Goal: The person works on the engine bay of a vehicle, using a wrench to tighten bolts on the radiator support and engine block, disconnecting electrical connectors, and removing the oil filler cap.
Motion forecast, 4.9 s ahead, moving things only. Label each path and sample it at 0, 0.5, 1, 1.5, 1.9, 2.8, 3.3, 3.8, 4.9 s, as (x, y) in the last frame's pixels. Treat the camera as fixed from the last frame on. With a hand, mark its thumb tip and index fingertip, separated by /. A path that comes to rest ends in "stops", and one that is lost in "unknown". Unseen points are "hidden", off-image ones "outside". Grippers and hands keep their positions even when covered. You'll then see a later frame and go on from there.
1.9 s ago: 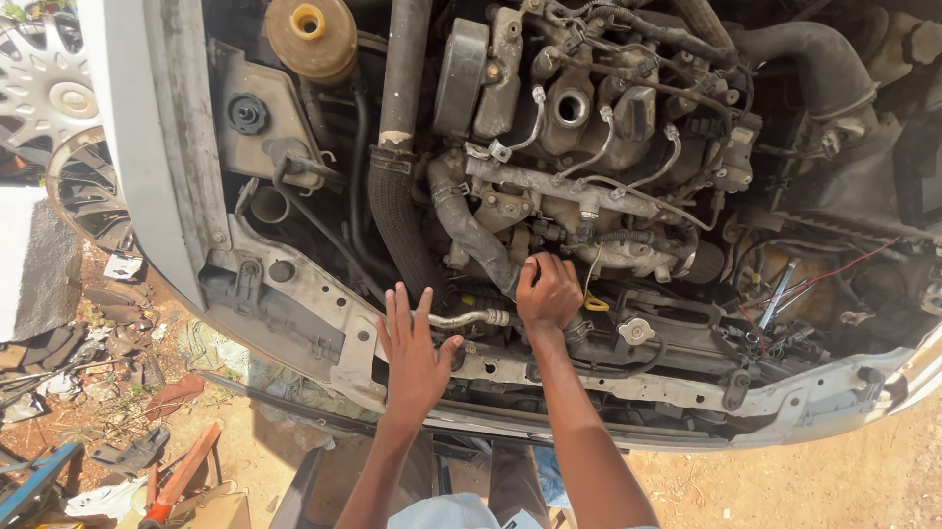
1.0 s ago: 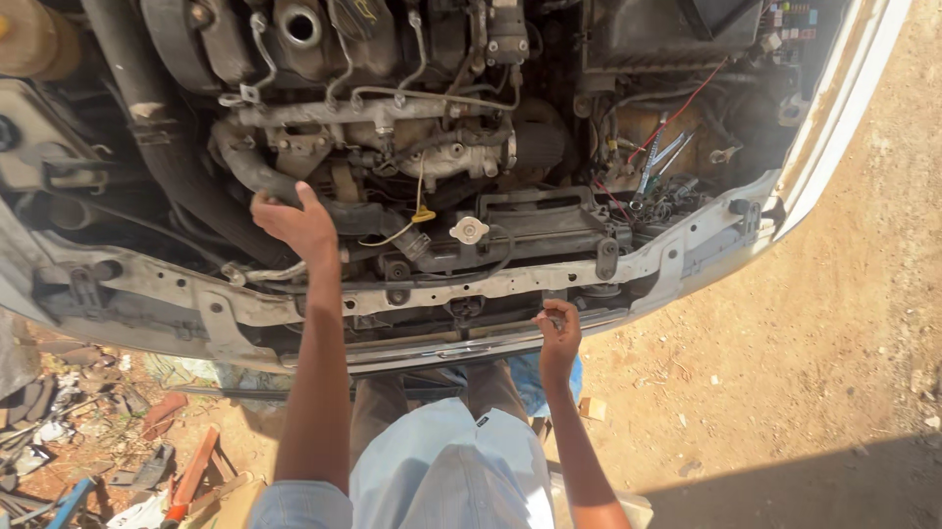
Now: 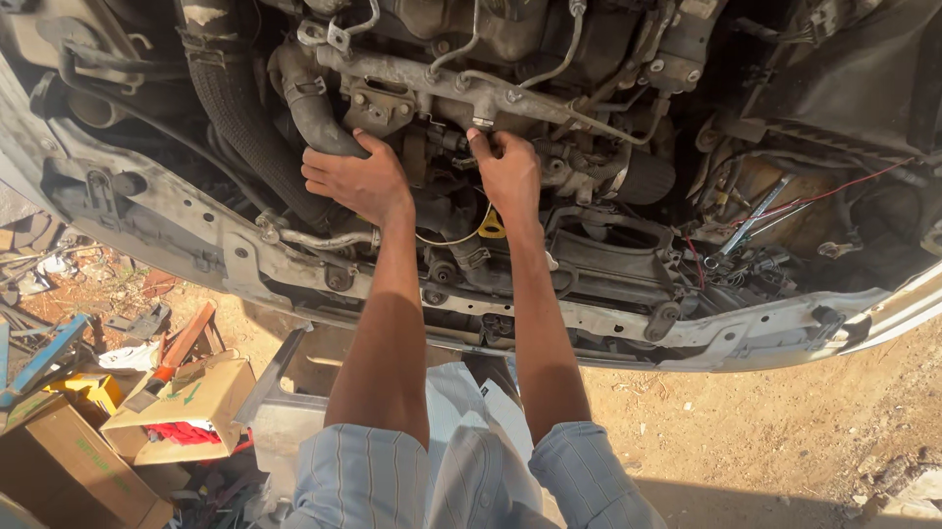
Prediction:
right hand: (469, 129)/(481, 152) (476, 131)/(482, 161) (481, 133)/(463, 146) (472, 131)/(474, 150) (466, 126)/(464, 146) (465, 133)/(470, 155) (462, 143)/(467, 165) (462, 145)/(466, 172) (467, 147)/(474, 169)

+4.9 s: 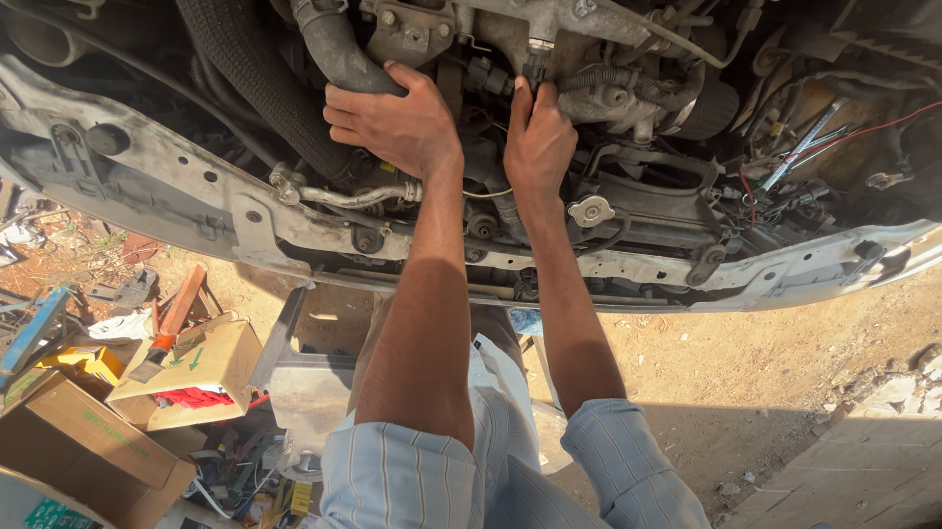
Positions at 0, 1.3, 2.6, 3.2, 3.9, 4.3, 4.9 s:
right hand: (521, 80)/(524, 108) (520, 57)/(534, 61) (508, 58)/(543, 54) (529, 83)/(536, 57) (558, 56)/(542, 59) (565, 83)/(556, 61) (539, 60)/(511, 60)

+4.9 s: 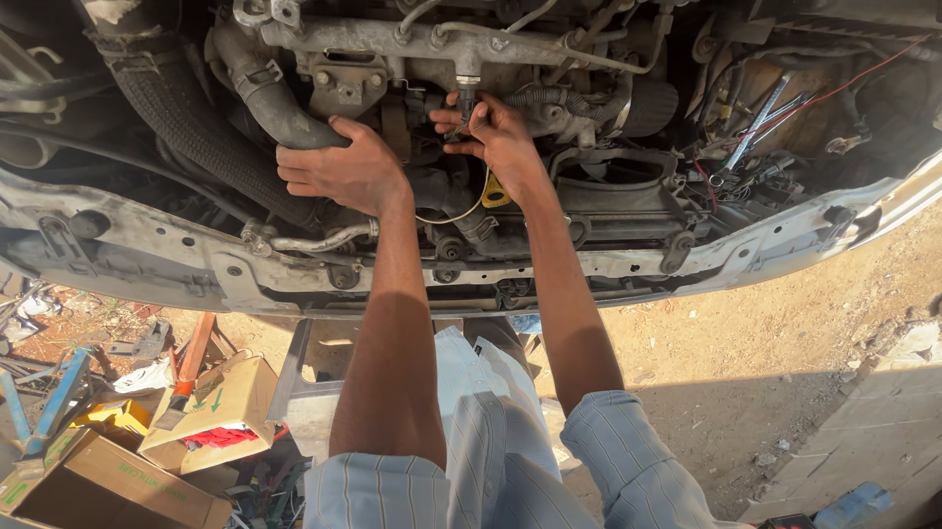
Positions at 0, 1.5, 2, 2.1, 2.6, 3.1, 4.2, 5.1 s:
left hand: (334, 120)/(294, 147) (337, 112)/(291, 139) (336, 112)/(286, 139) (339, 114)/(290, 140) (335, 113)/(286, 139) (335, 114)/(287, 143) (327, 113)/(280, 146) (354, 110)/(297, 108)

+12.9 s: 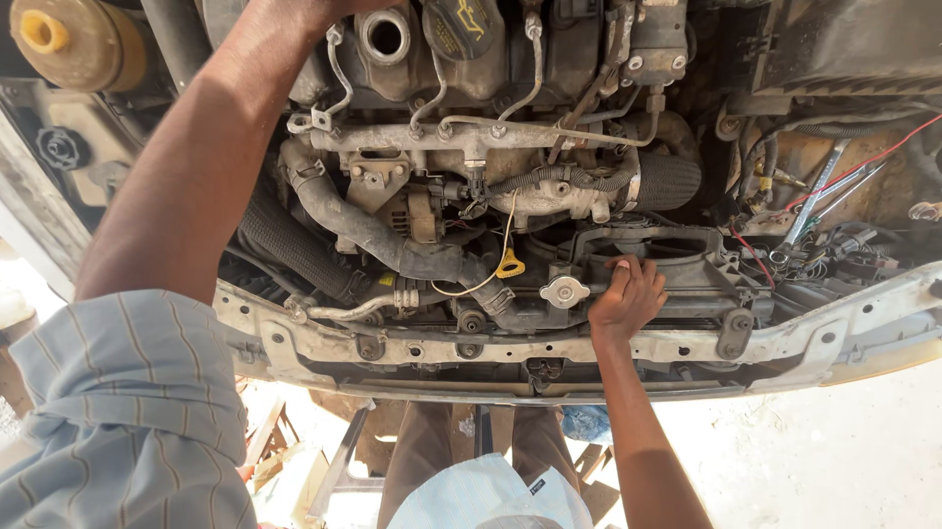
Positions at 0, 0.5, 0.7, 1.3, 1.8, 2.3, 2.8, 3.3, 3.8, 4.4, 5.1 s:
right hand: (624, 266)/(607, 267) (627, 264)/(611, 268) (631, 262)/(616, 265) (642, 261)/(627, 264) (654, 227)/(662, 218) outside outside outside outside outside outside

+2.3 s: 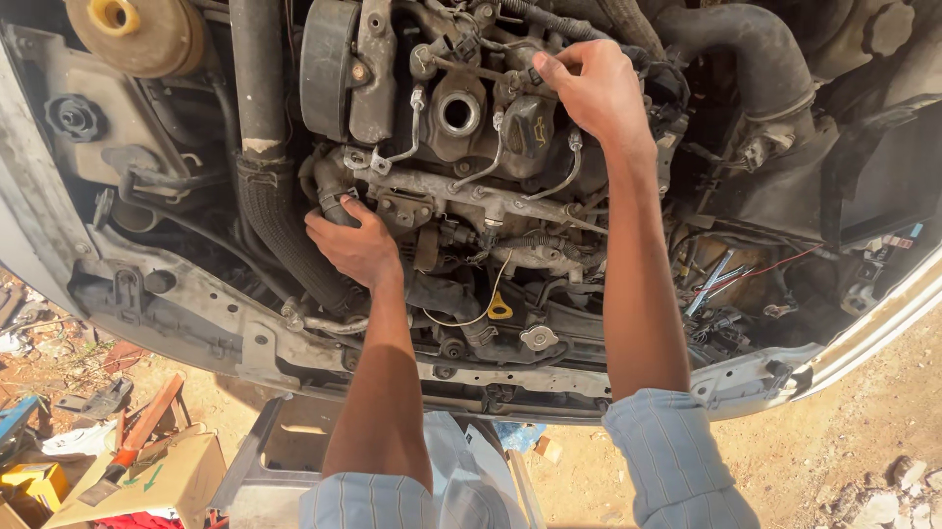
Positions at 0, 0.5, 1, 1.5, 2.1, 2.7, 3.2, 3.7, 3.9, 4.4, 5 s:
right hand: (532, 55)/(553, 60) (539, 56)/(548, 69) (546, 46)/(549, 69) (554, 51)/(553, 65) (566, 46)/(555, 61) (556, 88)/(529, 47) unknown

